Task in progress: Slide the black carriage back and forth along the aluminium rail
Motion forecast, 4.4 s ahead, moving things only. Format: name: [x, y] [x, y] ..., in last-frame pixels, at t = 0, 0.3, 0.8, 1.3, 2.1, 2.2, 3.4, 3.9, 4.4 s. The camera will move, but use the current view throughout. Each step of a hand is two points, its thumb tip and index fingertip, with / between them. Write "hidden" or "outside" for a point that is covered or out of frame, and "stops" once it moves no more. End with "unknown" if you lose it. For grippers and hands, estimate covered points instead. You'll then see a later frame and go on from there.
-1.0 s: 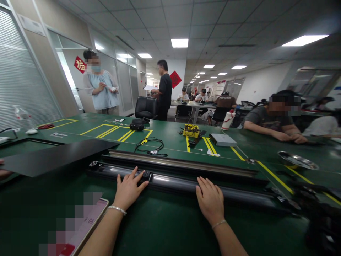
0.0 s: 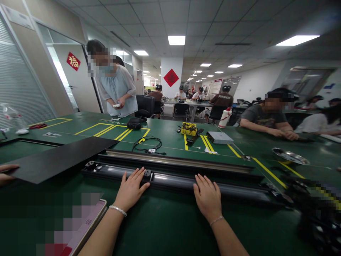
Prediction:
black sliding carriage: [148, 175] [149, 175] [149, 175] [151, 176] [153, 176] [153, 175] [155, 177] stops
left hand: [148, 183]/[146, 171] [148, 183]/[147, 171] [149, 183]/[148, 171] [151, 183]/[149, 171] [152, 184]/[151, 172] [152, 184]/[151, 172] [154, 185]/[153, 173] [157, 187]/[155, 173] [158, 188]/[155, 174]

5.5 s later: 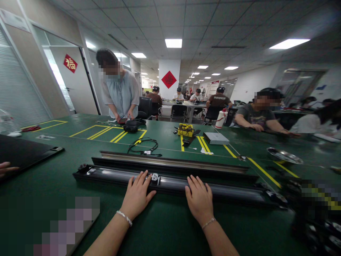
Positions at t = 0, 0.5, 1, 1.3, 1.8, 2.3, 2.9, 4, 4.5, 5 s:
black sliding carriage: [155, 178] [155, 179] [156, 179] [159, 179] [159, 180] [159, 179] [159, 179] [161, 180] stops
left hand: [153, 190]/[152, 176] [153, 191]/[153, 175] [153, 191]/[154, 176] [155, 191]/[155, 176] [156, 192]/[156, 176] [155, 191]/[156, 176] [156, 191]/[157, 176] stops

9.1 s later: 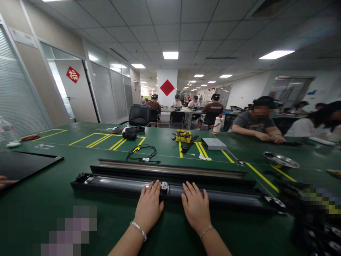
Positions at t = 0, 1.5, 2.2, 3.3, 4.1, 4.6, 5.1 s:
black sliding carriage: [165, 188] [168, 188] [169, 188] [170, 188] [170, 189] stops
left hand: [161, 200]/[161, 184] [163, 202]/[165, 184] [164, 202]/[165, 185] [165, 202]/[166, 184] [167, 203]/[166, 184] [170, 204]/[168, 185] [170, 203]/[170, 185]
right hand: [184, 194]/[183, 185] [184, 194]/[183, 185] [184, 194]/[182, 185] [185, 194]/[183, 185] [184, 194]/[183, 185] [183, 194]/[182, 185] [176, 201]/[176, 187]

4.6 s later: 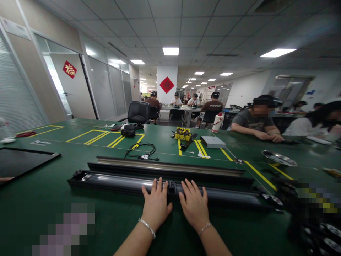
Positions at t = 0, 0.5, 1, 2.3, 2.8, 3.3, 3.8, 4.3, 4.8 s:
right hand: [181, 192]/[181, 183] [175, 199]/[174, 185] [177, 200]/[175, 186] [178, 204]/[173, 184] [173, 204]/[168, 187] [173, 203]/[168, 187] [174, 202]/[170, 189] [175, 203]/[172, 190] [177, 203]/[173, 190]

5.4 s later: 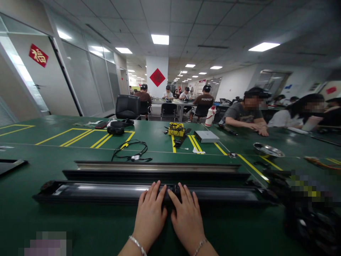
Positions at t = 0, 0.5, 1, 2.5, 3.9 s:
black sliding carriage: [174, 190] [176, 190] [178, 189] [182, 190] [186, 190]
right hand: [177, 206]/[169, 190] [177, 206]/[169, 190] [182, 210]/[172, 190] [184, 208]/[174, 190] [187, 207]/[179, 190]

